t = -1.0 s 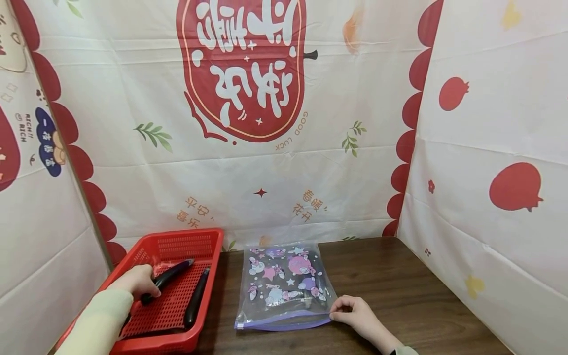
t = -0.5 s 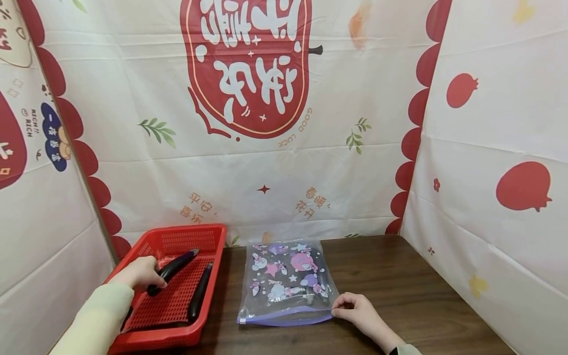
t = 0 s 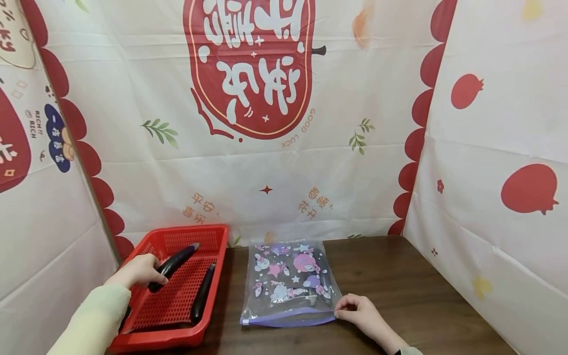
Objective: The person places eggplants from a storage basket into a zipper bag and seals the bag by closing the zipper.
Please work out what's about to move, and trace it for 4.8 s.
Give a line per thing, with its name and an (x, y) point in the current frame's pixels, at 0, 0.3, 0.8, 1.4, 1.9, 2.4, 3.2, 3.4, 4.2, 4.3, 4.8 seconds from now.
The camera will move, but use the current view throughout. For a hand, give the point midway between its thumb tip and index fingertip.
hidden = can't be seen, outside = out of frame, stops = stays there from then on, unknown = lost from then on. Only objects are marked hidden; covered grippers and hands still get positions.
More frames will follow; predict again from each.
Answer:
long dark purple eggplant: (173, 263) (173, 264) (177, 260) (177, 258) (177, 257) (174, 257) (179, 257) (181, 257) (189, 258) (190, 259) (196, 262)
left hand: (172, 281) (172, 280) (177, 277) (176, 276) (176, 276) (173, 275) (178, 275) (180, 275) (189, 275) (190, 276) (196, 279)

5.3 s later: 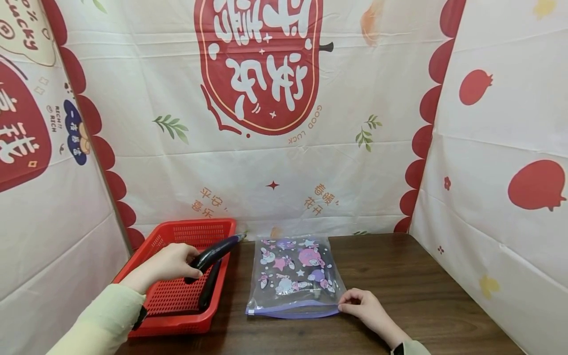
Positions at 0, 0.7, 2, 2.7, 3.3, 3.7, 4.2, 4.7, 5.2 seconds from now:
long dark purple eggplant: (211, 255) (222, 261) (250, 273) (263, 290) (271, 307) (276, 316) (277, 321) (277, 319) (278, 316)
left hand: (212, 271) (222, 274) (245, 288) (255, 304) (263, 320) (266, 328) (268, 335) stops

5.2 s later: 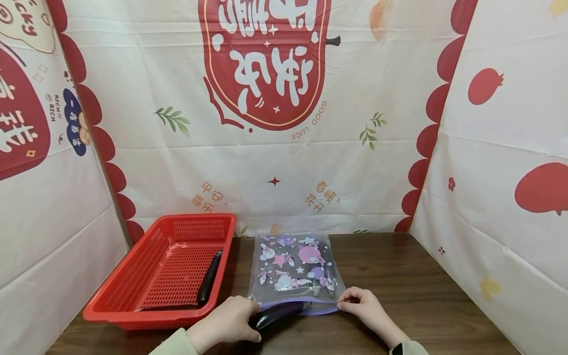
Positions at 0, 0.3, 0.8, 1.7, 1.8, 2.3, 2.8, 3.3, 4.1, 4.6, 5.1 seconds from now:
long dark purple eggplant: (277, 314) (278, 312) (280, 309) (286, 307) (287, 307) (291, 301) (293, 298) (294, 294) (297, 290) (299, 287) (301, 283)
left hand: (268, 332) (268, 332) (271, 332) (283, 331) (285, 331) (294, 325) (298, 323) (301, 320) (304, 308) (306, 311) (309, 303)

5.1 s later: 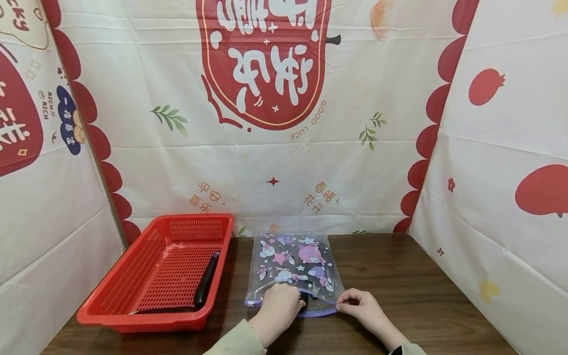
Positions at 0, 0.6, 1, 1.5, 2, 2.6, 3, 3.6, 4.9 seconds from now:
left hand: (308, 305) (310, 298) (310, 293) (307, 300) (305, 320) (251, 307) (228, 285) (213, 263) (217, 271)

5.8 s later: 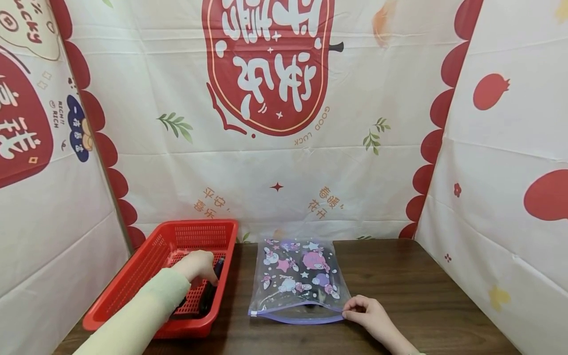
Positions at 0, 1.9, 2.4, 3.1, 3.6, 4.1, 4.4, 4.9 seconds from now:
long dark purple eggplant: (211, 286) hidden hidden (201, 264) (199, 256) (200, 249) stops

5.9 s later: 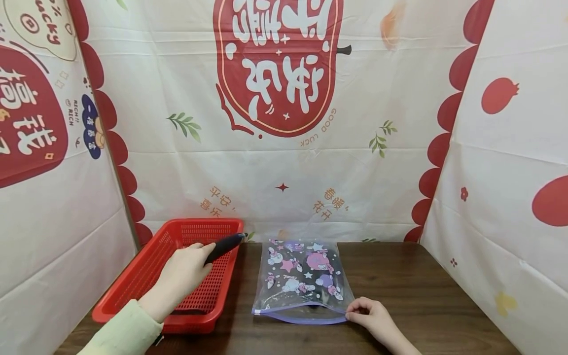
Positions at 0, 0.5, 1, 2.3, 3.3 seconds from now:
long dark purple eggplant: (213, 253) (217, 258) (223, 264) (246, 281) (256, 306)
left hand: (223, 254) (228, 259) (235, 264) (254, 285) (264, 313)

